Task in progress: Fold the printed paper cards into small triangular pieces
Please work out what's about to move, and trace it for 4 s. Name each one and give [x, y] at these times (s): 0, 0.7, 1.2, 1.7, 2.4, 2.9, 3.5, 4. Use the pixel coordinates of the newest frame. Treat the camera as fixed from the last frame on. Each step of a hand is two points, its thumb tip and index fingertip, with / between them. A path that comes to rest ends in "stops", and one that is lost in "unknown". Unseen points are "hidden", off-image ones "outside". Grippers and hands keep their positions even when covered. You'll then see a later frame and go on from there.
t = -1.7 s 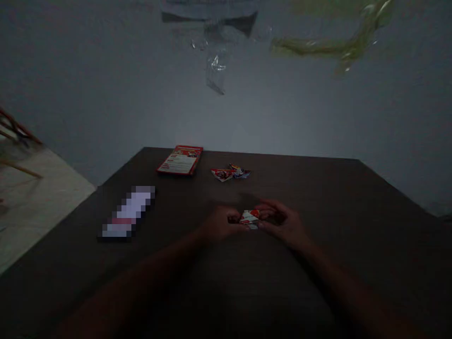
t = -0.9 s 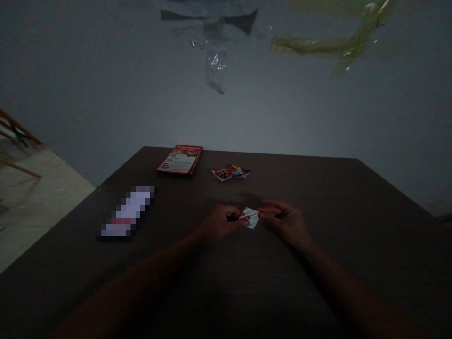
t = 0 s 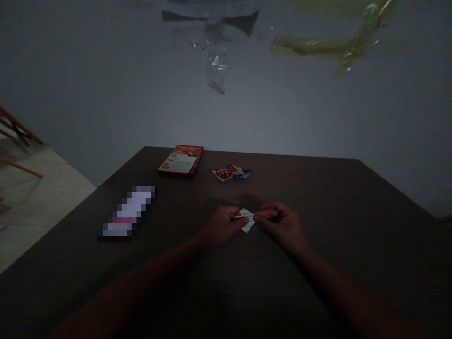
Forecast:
red and white folded printed paper: [246, 219] [248, 219] [248, 220] [249, 227] [248, 231] [249, 231] [257, 217] [252, 212]
left hand: [248, 221]/[247, 223] [250, 218]/[248, 223] [248, 217]/[249, 221] [249, 219]/[249, 222] [248, 220]/[249, 225] [249, 218]/[249, 225] [247, 225]/[254, 219] [247, 212]/[246, 212]
right hand: [255, 218]/[260, 211] [258, 218]/[264, 213] [256, 219]/[259, 210] [254, 222]/[252, 221] [252, 226]/[251, 226] [253, 222]/[252, 224] [260, 215]/[259, 216] [263, 210]/[259, 217]

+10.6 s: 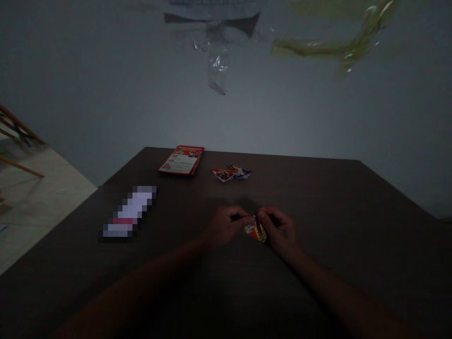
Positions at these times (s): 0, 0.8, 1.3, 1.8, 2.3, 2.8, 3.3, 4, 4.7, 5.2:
red and white folded printed paper: [255, 228] [257, 210] [255, 205] [254, 205] [255, 209] stops
left hand: [253, 220]/[251, 223] [239, 205]/[240, 207] [234, 202]/[234, 204] [234, 198]/[231, 202] [247, 224]/[243, 199] [242, 219]/[246, 216] [245, 219]/[248, 214] [247, 221]/[247, 208] [245, 221]/[246, 216] [248, 222]/[245, 220]
right hand: [260, 215]/[257, 216] [277, 205]/[274, 204] [282, 202]/[281, 202] [279, 201]/[278, 202] [275, 203]/[274, 203] [277, 211]/[276, 207] [279, 210]/[277, 206] [277, 214]/[274, 210] [276, 216]/[270, 214] [277, 212]/[275, 209]

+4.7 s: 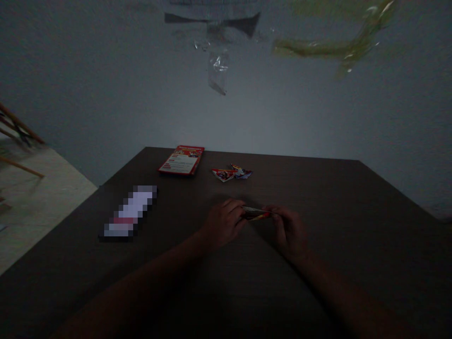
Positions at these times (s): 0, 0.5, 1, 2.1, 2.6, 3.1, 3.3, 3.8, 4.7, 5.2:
red and white folded printed paper: [256, 213] [256, 212] [254, 211] [253, 212] [253, 214] [251, 209] [253, 210] [250, 206] stops
left hand: [245, 221]/[246, 217] [247, 223]/[245, 220] [252, 228]/[244, 205] [250, 220]/[237, 199] [250, 220]/[236, 196] [248, 215]/[233, 195] [248, 214]/[235, 194] [249, 217]/[238, 199] [247, 213]/[240, 205] [245, 210]/[245, 216]
right hand: [275, 217]/[270, 215] [277, 213]/[275, 209] [278, 208]/[276, 207] [253, 221]/[252, 219] [253, 221]/[250, 221] [256, 217]/[256, 221] [257, 217]/[256, 220] [258, 216]/[259, 222] stops

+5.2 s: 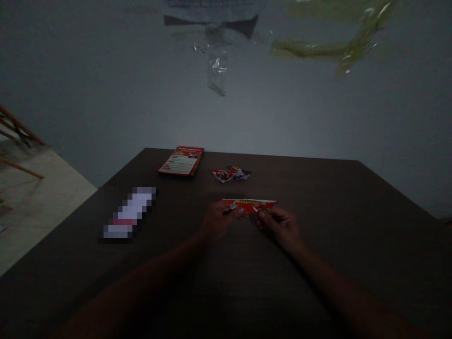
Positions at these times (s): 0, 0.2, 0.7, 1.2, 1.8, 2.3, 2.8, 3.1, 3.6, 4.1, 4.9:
red and white folded printed paper: [249, 205] [249, 207] [250, 212] [250, 217] [252, 219] [251, 221] [251, 219] [249, 214] [248, 212] stops
left hand: [245, 210]/[245, 215] [245, 210]/[245, 216] [247, 216]/[246, 212] [250, 217]/[249, 224] [250, 219]/[250, 220] [250, 219]/[251, 222] [248, 215]/[248, 220] [243, 206]/[247, 213] [236, 201]/[245, 207] [226, 196]/[239, 203] [236, 200]/[241, 202]
right hand: [260, 215]/[258, 219] [261, 213]/[260, 219] [259, 216]/[258, 219] [255, 221]/[255, 223] [253, 221]/[252, 221] [254, 221]/[254, 224] [256, 219]/[255, 219] [259, 211]/[256, 212] [261, 208]/[259, 208] [264, 207]/[259, 207] [262, 208]/[259, 210]

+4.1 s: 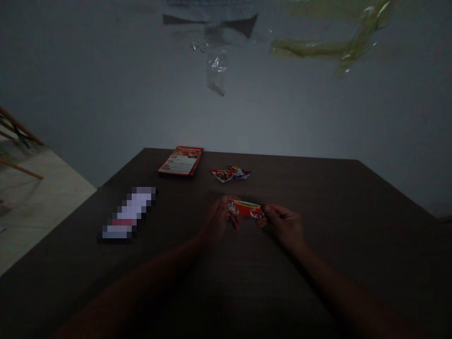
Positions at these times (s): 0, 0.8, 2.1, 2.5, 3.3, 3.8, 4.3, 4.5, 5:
red and white folded printed paper: [246, 209] [249, 209] [250, 213] [250, 211] [248, 227] [250, 224] stops
left hand: [226, 196]/[239, 203] [236, 200]/[241, 202] [250, 215]/[249, 227] [247, 212]/[247, 212] [248, 215]/[249, 216] [246, 218]/[249, 220] [247, 221]/[249, 222] [247, 221]/[248, 222] [247, 215]/[248, 221]
right hand: [263, 207]/[259, 207] [262, 208]/[259, 210] [255, 217]/[256, 218] [255, 216]/[255, 216] [250, 224]/[249, 231] [251, 219]/[253, 225] [251, 218]/[256, 223] [252, 219]/[257, 223] [251, 216]/[255, 215]

